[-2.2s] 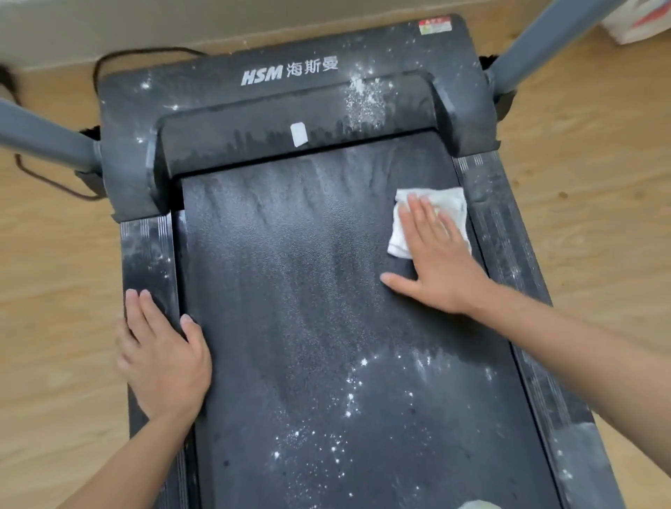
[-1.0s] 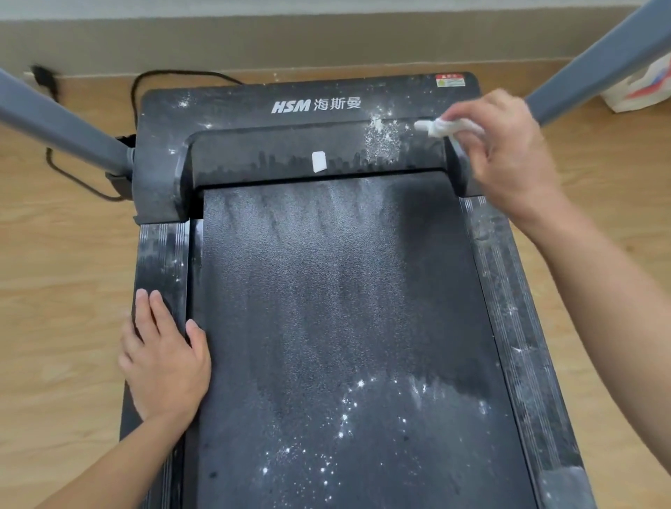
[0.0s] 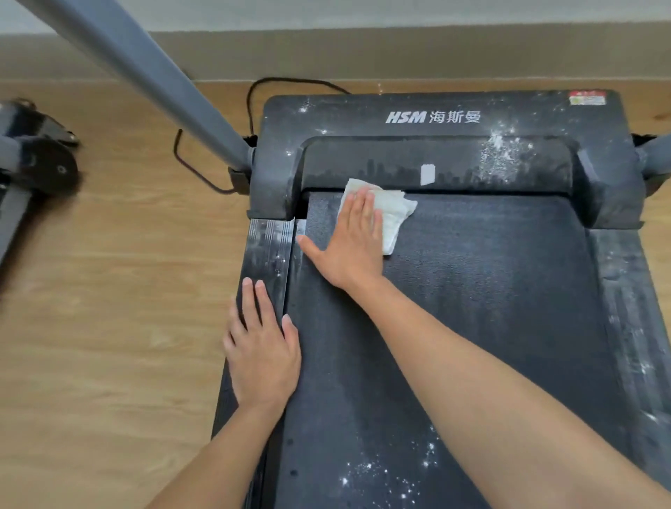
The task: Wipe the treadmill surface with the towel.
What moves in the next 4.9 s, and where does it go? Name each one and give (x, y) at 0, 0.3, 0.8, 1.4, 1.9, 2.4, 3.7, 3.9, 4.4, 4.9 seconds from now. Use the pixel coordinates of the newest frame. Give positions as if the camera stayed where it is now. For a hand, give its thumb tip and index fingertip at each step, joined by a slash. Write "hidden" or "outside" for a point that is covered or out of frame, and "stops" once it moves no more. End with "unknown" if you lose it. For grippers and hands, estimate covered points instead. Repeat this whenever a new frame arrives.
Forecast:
small white towel: (375, 213) (368, 218) (502, 223) (330, 218) (576, 256) (344, 247) (336, 296) (501, 297) (378, 314) (559, 358)
left hand: (284, 319)/(256, 289) (283, 321)/(257, 291) (285, 320)/(258, 290) (284, 319)/(257, 290) (285, 320)/(259, 293) (271, 325)/(259, 291) (265, 323)/(261, 292) (282, 330)/(263, 298) (261, 312)/(270, 289) (276, 321)/(260, 294)
right hand: (301, 235)/(356, 196) (338, 260)/(346, 207) (420, 220)/(486, 200) (280, 285)/(301, 219) (505, 285)/(553, 235) (282, 310)/(318, 243) (318, 365)/(320, 302) (446, 339)/(479, 282) (319, 391)/(347, 311) (488, 387)/(533, 335)

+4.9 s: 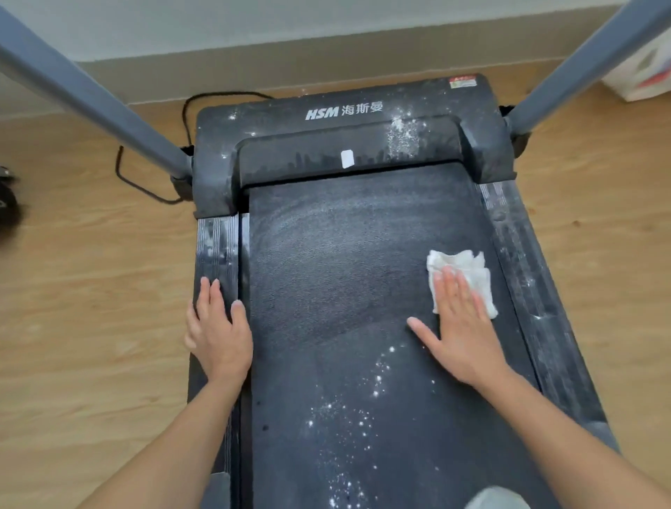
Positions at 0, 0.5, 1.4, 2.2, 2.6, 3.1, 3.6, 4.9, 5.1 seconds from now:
small white towel: (461, 283) (351, 305) (496, 311) (503, 311) (447, 330) (401, 301) (434, 311) (409, 320) (394, 310)
left hand: (234, 302)/(216, 283) (215, 306)/(213, 283) (239, 299)/(215, 287) (455, 329)/(451, 272) (447, 318)/(456, 296) (401, 257)/(399, 273) (439, 320)/(410, 301) (380, 270)/(399, 289) (373, 268)/(380, 273)
right hand: (414, 318)/(443, 271) (293, 383)/(325, 302) (467, 357)/(475, 307) (513, 295)/(507, 302) (475, 285)/(468, 294) (441, 299)/(414, 283) (428, 283)/(428, 288) (401, 300)/(387, 305) (402, 295)/(393, 312)

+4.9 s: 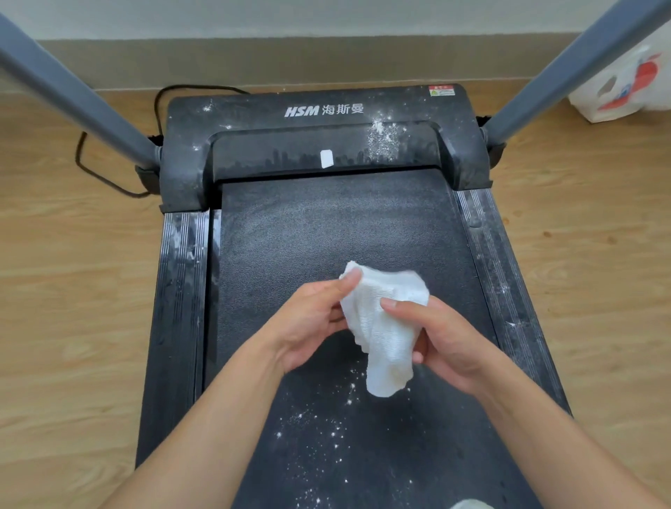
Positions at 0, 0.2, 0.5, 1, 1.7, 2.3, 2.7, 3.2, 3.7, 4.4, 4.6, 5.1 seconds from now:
small white towel: (385, 323) (370, 313) (361, 300) (368, 296) (249, 307) (222, 289) (226, 374) (247, 367) (241, 331) (237, 498) (256, 340) (242, 491)
left hand: (356, 270)/(375, 291) (349, 268)/(357, 275) (355, 265)/(336, 254) (352, 286)/(347, 277) (225, 290)/(224, 295) (186, 342)/(176, 308) stops
right hand: (377, 302)/(363, 308) (379, 297)/(369, 315) (391, 291)/(384, 297) (402, 287)/(402, 284) (264, 291)/(258, 263) (237, 322)/(205, 300) (303, 412)/(289, 403) (226, 391)/(247, 342) (218, 347)/(232, 302) outside/(236, 448) (235, 347)/(251, 307) outside/(231, 453)

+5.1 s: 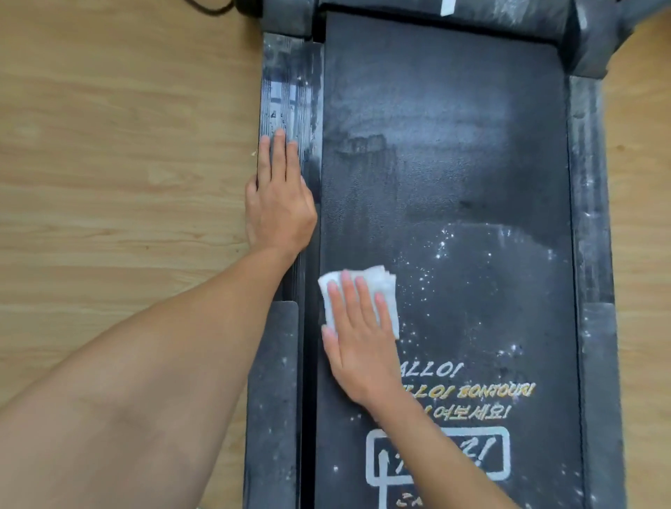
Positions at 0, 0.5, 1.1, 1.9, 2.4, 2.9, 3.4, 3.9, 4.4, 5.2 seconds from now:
small white towel: (359, 303) (400, 379) (424, 380) (462, 260) (475, 374) (504, 379) (540, 258) (551, 216) (568, 313) (577, 324)
right hand: (329, 323)/(334, 281) (365, 397)/(382, 351) (378, 397)/(405, 349) (405, 263)/(443, 226) (428, 385)/(456, 340) (446, 391)/(482, 344) (481, 258)/(520, 224) (494, 216)/(529, 181) (513, 319)/(531, 286) (587, 324)/(575, 327)

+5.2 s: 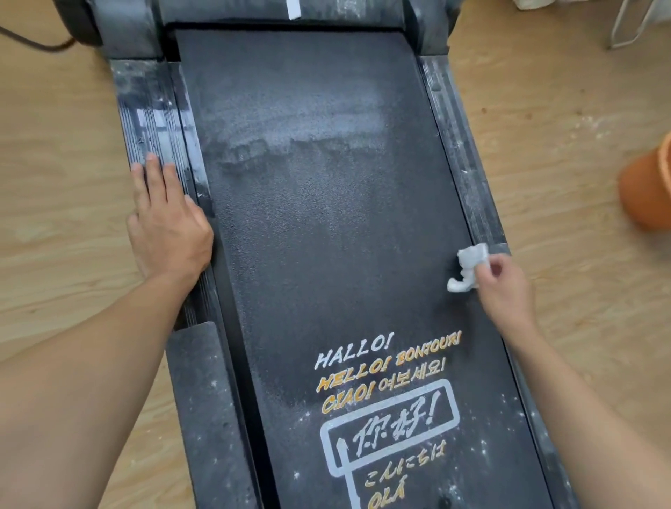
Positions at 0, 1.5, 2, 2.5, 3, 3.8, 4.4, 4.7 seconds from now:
small white towel: (471, 267) (476, 347) (423, 175) (275, 149) (324, 119) (301, 169) (431, 194) (250, 245)
left hand: (186, 200)/(167, 169) (186, 199)/(165, 168) (189, 205)/(167, 171) (177, 227)/(145, 199) (191, 247)/(160, 217) (190, 249)/(157, 216) (185, 250)/(157, 213) (181, 246)/(160, 211)
right hand: (481, 265)/(474, 271) (436, 364)/(456, 318) (376, 154)/(419, 140) (243, 169)/(243, 129) (271, 113)/(312, 84) (244, 170)/(289, 134) (385, 173)/(427, 164) (200, 277)/(209, 227)

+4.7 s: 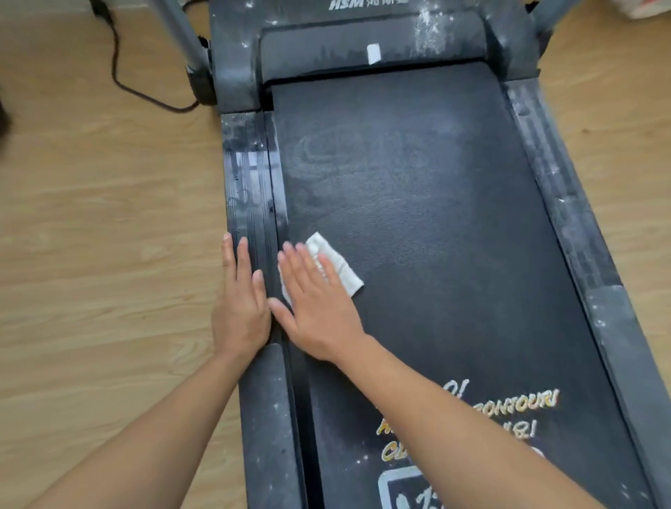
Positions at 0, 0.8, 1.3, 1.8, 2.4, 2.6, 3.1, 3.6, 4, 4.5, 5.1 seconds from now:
small white towel: (319, 272) (318, 313) (533, 295) (478, 321) (334, 393) (496, 349) (340, 408) (563, 383) (418, 433) (529, 436) (473, 503)
left hand: (258, 269)/(245, 237) (259, 270)/(244, 239) (259, 273)/(242, 241) (260, 274)/(244, 244) (258, 273)/(244, 244) (259, 274)/(244, 245) (260, 278)/(246, 246) (258, 273)/(244, 244) (258, 273)/(245, 244) (259, 274)/(246, 244) (291, 312)/(279, 273)
right hand: (272, 299)/(284, 253) (272, 341)/(285, 294) (475, 274)/(521, 254) (434, 335)/(459, 290) (286, 425)/(307, 367) (459, 354)/(486, 313) (290, 429)/(322, 375) (509, 349)/(564, 344) (374, 439)/(416, 394) (473, 471)/(499, 388) (490, 500)/(514, 500)

